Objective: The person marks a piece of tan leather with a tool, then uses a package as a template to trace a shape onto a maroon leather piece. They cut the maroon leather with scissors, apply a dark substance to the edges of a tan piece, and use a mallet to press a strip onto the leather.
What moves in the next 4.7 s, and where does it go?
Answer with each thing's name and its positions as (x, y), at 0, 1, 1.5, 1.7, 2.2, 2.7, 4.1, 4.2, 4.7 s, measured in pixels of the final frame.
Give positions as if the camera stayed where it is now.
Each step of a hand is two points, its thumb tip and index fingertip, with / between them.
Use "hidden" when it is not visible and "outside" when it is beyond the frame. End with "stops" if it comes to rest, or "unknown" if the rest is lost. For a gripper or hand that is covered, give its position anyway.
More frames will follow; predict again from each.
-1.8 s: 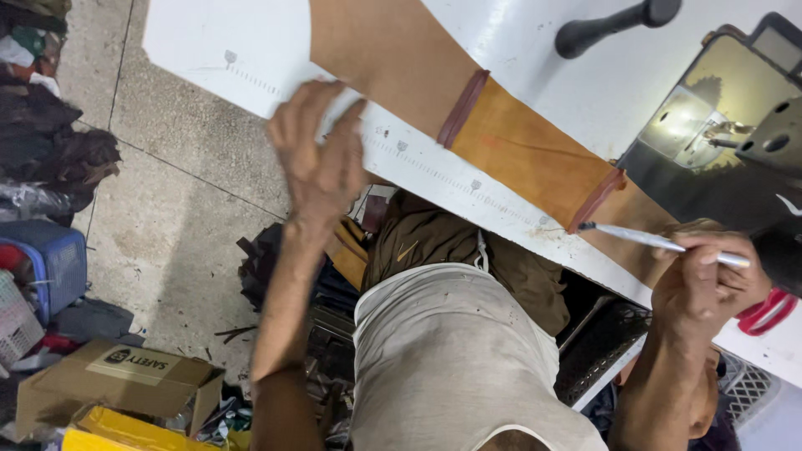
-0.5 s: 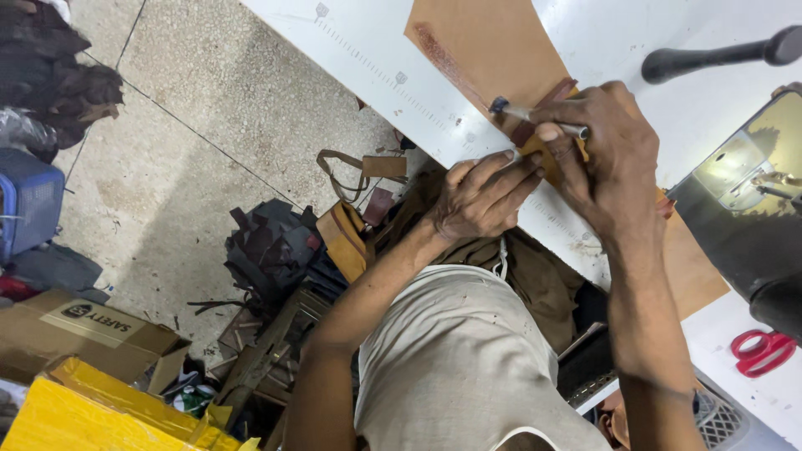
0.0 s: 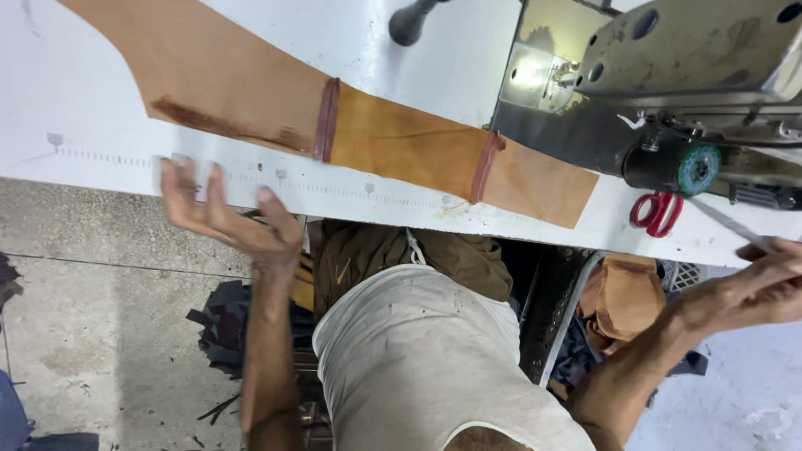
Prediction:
thin silver-handled glue brush: (733, 225) (412, 163) (351, 161) (446, 182) (495, 203) (559, 218) (305, 167) (220, 166) (24, 128)
left hand: (255, 190)/(213, 170) (187, 118)/(203, 68) (201, 121)/(207, 107) (193, 126)/(205, 113) (186, 122)/(196, 93) (179, 121)/(183, 82) (358, 180)/(344, 151) (355, 181)/(344, 152) (357, 181)/(350, 146)
right hand: (801, 255)/(763, 244) (474, 172)/(471, 155) (412, 164)/(425, 153) (475, 173)/(491, 172) (522, 206)/(531, 208) (570, 223)/(572, 226) (393, 151)/(402, 147) (322, 137)/(334, 131) (176, 90)/(183, 79)

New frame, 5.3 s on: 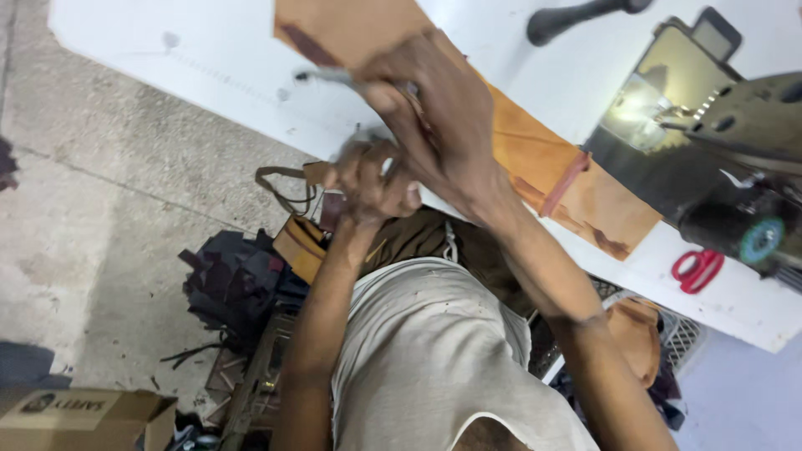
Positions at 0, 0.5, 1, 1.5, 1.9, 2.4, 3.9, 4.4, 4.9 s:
thin silver-handled glue brush: (351, 79) (794, 295) (759, 253) (769, 256) (780, 259) (780, 259) (780, 259) (780, 259) hidden
black metal mallet: (581, 14) (581, 14) (581, 14) (581, 14) (606, 103) (572, 146) hidden hidden hidden
maroon leather strip with tan backing: hidden hidden hidden hidden hidden hidden hidden outside (378, 32)
left hand: (418, 176)/(414, 147) (431, 135)/(416, 96) (293, 83)/(273, 31) (325, 79)/(315, 30) (335, 66)/(319, 31) (323, 68)/(305, 33) unknown
right hand: (397, 106)/(403, 91) outside/(801, 321) (773, 271)/(761, 265) (586, 178)/(656, 146) (565, 90)/(561, 84) (558, 149)/(557, 145) (750, 257)/(761, 261) (688, 193)/(731, 183) (688, 185)/(729, 154)

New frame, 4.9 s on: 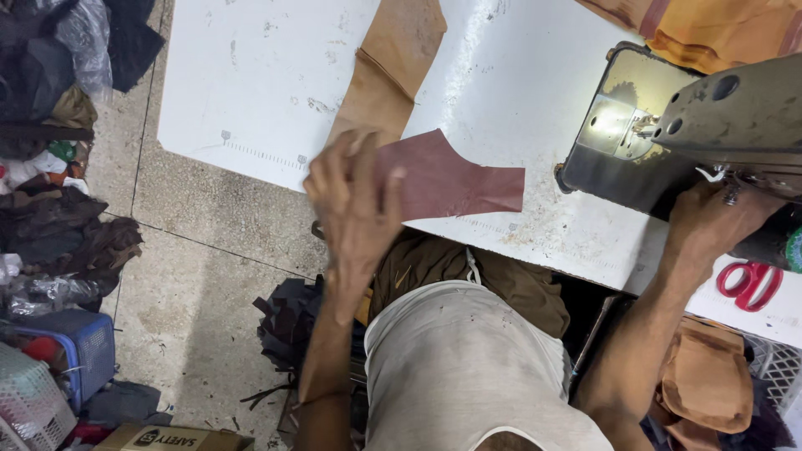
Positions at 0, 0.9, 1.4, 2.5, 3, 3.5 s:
black metal mallet: hidden (447, 13) (631, 249) (547, 181) (549, 179) (547, 174)
maroon leather strip with tan backing: (380, 98) (356, 131) (471, 198) (407, 185) stops
left hand: (393, 172)/(376, 143) (143, 205)/(157, 171) (235, 152)/(233, 133) (457, 189)/(478, 143) (460, 199)/(504, 189) (454, 195)/(502, 189)
right hand: (720, 186)/(756, 148) (414, 4)/outside (602, 238)/(645, 241) (506, 193)/(538, 186) (506, 193)/(539, 182) (505, 179)/(543, 184)

